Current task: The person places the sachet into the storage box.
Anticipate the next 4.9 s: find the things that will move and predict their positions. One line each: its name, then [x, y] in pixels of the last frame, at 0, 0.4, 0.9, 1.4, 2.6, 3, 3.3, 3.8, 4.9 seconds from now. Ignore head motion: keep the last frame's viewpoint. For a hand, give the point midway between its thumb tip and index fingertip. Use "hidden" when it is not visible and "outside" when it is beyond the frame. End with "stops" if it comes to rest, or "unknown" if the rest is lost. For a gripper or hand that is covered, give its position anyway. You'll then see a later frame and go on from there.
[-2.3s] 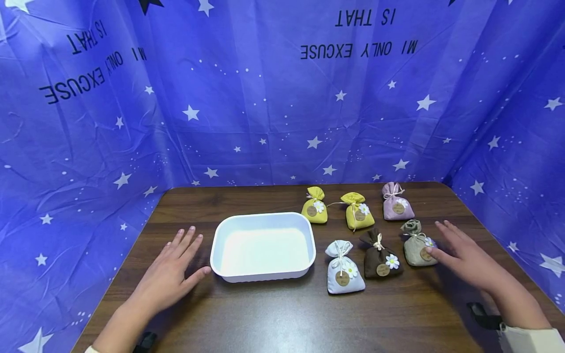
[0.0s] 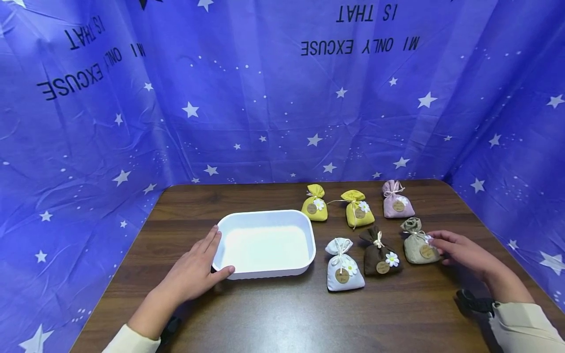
beige cloth sachet: [419, 244] [419, 244] [419, 244] [420, 244] [418, 242] [415, 240] [411, 237] [407, 235] [378, 225]
right hand: [430, 240] [430, 241] [428, 242] [430, 243] [428, 240] [425, 236] [421, 233] [417, 230] [388, 219]

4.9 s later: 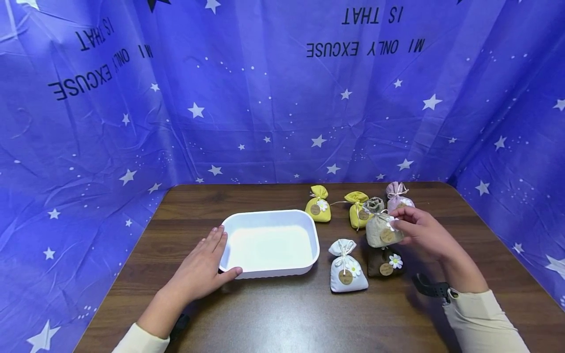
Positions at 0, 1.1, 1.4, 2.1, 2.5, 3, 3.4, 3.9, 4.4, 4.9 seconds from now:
beige cloth sachet: [382, 227] [337, 223] [323, 223] [298, 219] [285, 217] [273, 217] [263, 216] [246, 222] [238, 232] [240, 234]
right hand: [392, 221] [344, 216] [330, 217] [303, 212] [290, 211] [278, 209] [266, 210] [250, 216] [242, 226] [244, 227]

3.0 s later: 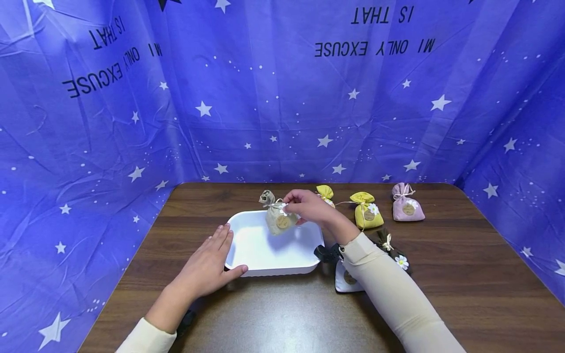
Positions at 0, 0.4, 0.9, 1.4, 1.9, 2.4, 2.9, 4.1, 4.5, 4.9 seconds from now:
beige cloth sachet: [279, 216] [268, 215] [252, 220] [244, 230] stops
right hand: [284, 209] [272, 209] [256, 214] [248, 225] [249, 225] [260, 216] [281, 212] [365, 217] [388, 226] [404, 239]

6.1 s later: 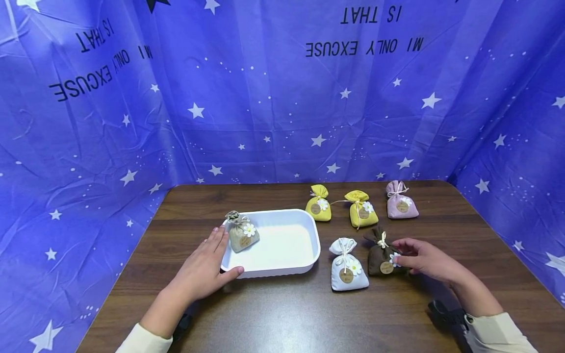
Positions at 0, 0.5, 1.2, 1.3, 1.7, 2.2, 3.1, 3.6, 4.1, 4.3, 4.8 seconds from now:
dark brown cloth sachet: [383, 256] [383, 256] [383, 255] [383, 255] [382, 251] [376, 245] [362, 238] [353, 234] [342, 230] [336, 228] [315, 224]
right hand: [394, 255] [393, 256] [393, 255] [393, 254] [393, 250] [388, 243] [373, 236] [366, 232] [354, 228] [347, 225] [324, 221]

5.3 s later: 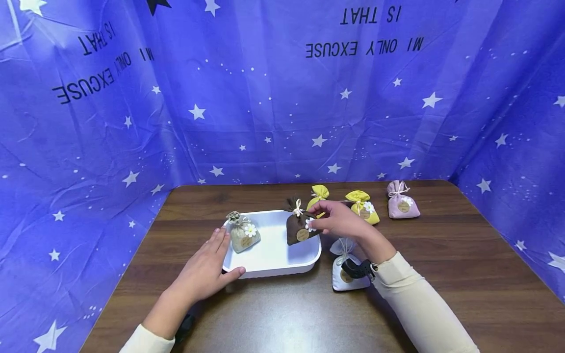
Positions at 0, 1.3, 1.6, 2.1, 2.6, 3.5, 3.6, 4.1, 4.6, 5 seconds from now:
dark brown cloth sachet: [300, 225] [273, 219] [271, 218] [267, 223] [273, 234] stops
right hand: [308, 221] [280, 214] [277, 214] [273, 219] [272, 221] [286, 213] [289, 213] [314, 215] [339, 225] [353, 237]

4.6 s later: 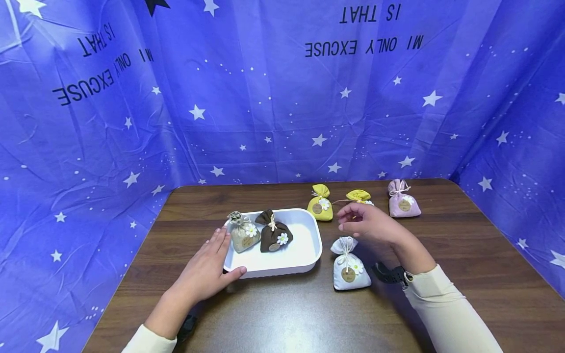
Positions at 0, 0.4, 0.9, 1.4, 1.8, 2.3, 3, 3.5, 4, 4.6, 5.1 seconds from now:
white cloth sachet: [350, 267] [350, 267] [350, 267] [350, 267] [348, 268] [350, 267] [349, 274] [347, 263] [336, 248] [327, 232] [316, 226]
right hand: [340, 225] [354, 237] [359, 254] [355, 264] [354, 267] [352, 266] [352, 266] [352, 256] [346, 243] [339, 230] [327, 224]

